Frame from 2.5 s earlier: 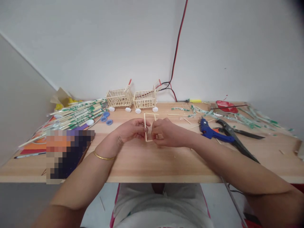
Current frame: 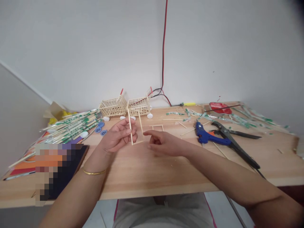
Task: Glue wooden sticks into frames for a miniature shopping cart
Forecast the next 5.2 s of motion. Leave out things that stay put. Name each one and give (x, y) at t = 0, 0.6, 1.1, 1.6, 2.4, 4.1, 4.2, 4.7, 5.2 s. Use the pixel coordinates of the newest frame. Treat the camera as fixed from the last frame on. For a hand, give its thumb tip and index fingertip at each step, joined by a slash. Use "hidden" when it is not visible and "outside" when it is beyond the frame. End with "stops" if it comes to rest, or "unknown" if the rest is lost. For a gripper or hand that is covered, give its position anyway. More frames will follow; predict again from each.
rectangular wooden stick frame: (136, 126) (110, 117) (134, 126) (145, 127) (151, 122) (154, 120) (158, 115) (147, 131) (143, 126)
left hand: (132, 131)/(134, 124) (107, 122)/(109, 113) (131, 131)/(133, 122) (138, 131)/(143, 126) (147, 137)/(145, 143) unknown
right hand: (149, 147)/(143, 137) (185, 108)/(178, 111) (160, 128)/(158, 132) (154, 137)/(156, 143) (158, 132)/(160, 138) (162, 132)/(161, 136) (165, 128)/(164, 133) (157, 139)/(160, 144) (160, 128)/(154, 133)

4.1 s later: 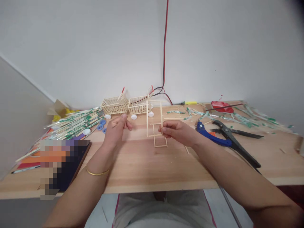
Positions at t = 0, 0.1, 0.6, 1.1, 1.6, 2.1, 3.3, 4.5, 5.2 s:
rectangular wooden stick frame: (154, 118) (159, 113) (147, 129) (144, 124) (143, 122) (143, 122) (147, 152) (121, 124) (122, 124)
right hand: (162, 130)/(161, 134) (165, 126)/(164, 131) (157, 137)/(160, 141) (161, 126)/(154, 131) (158, 129)/(158, 127) (159, 127)/(158, 127) (159, 128)/(160, 130) (133, 164)/(134, 165) (137, 150)/(137, 152)

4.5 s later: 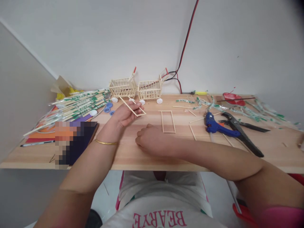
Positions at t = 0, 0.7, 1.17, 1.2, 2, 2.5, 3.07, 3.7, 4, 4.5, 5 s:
rectangular wooden stick frame: (132, 106) (133, 107) (134, 107) (134, 108) (147, 108) (146, 109) (151, 112) (154, 115) stops
left hand: (142, 105)/(139, 106) (143, 106)/(140, 106) (143, 107)/(141, 107) (143, 107)/(141, 107) (148, 110)/(146, 111) (151, 111)/(148, 111) (153, 114)/(152, 113) (156, 119)/(155, 119) stops
right hand: (142, 145)/(143, 147) (147, 133)/(146, 135) (142, 134)/(142, 134) (142, 135)/(143, 135) (216, 115)/(223, 119) (244, 96)/(262, 104) (215, 108)/(221, 113) (187, 105)/(184, 99) (198, 96)/(195, 94) (214, 75)/(215, 73) (212, 78)/(210, 83)

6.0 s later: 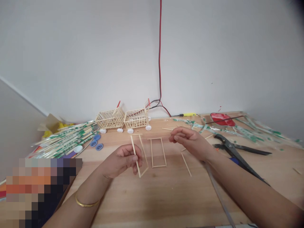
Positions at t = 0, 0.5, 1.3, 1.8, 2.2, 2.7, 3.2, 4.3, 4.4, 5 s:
rectangular wooden stick frame: (139, 155) (140, 155) (139, 154) (144, 168) (151, 160) (155, 162) (149, 164) (135, 170) (135, 170) (134, 168)
left hand: (138, 158)/(140, 159) (137, 159)/(139, 159) (137, 156)/(139, 157) (138, 169)/(140, 171) (144, 164)/(148, 162) (147, 154)/(146, 154) (139, 155)/(141, 154) (138, 153)/(139, 150) stops
right hand: (175, 137)/(173, 135) (179, 131)/(177, 132) (177, 132)/(178, 135) (156, 163)/(151, 162) (156, 160)/(158, 164) (159, 163)/(156, 167) (164, 145)/(166, 147) (154, 171)/(154, 168) (154, 171)/(154, 169) (161, 154)/(159, 155)

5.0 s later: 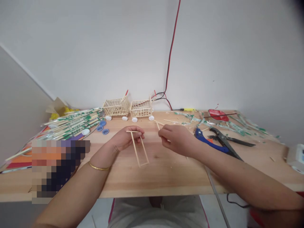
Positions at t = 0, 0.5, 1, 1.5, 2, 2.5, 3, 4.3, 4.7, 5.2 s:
rectangular wooden stick frame: (140, 148) (148, 143) (149, 141) (149, 143) (150, 143) (148, 142) stops
rectangular wooden stick frame: (164, 133) (156, 136) (154, 137) (153, 137) (153, 138) (153, 136) (156, 133) stops
left hand: (143, 134)/(143, 133) (144, 135)/(142, 135) (141, 137)/(142, 136) (140, 139)/(142, 139) (140, 139)/(140, 136) (141, 138)/(141, 137) (139, 137)/(136, 139) (160, 139)/(166, 135) (171, 156)/(163, 158) (163, 148)/(172, 144)
right hand: (164, 138)/(162, 139) (168, 146)/(164, 147) (169, 144)/(167, 145) (168, 144)/(167, 145) (168, 144)/(166, 145) (169, 143)/(167, 143) (172, 135)/(169, 134) (163, 136)/(165, 142) (167, 153)/(168, 154) (191, 151)/(172, 162)

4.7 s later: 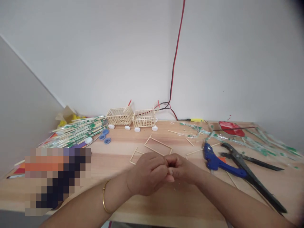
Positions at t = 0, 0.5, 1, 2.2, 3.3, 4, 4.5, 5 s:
left hand: (173, 180)/(164, 180) (164, 169)/(174, 166) (173, 176)/(178, 179) (152, 140)/(153, 147) (157, 151)/(153, 160) (177, 182)/(167, 179) (151, 141)/(152, 141) (145, 146)/(143, 147)
right hand: (169, 174)/(171, 174) (197, 178)/(175, 187) (178, 176)/(166, 182) (188, 132)/(172, 138) (196, 127)/(181, 132) (174, 142)/(173, 144) (168, 158)/(168, 153) (171, 152)/(168, 151)

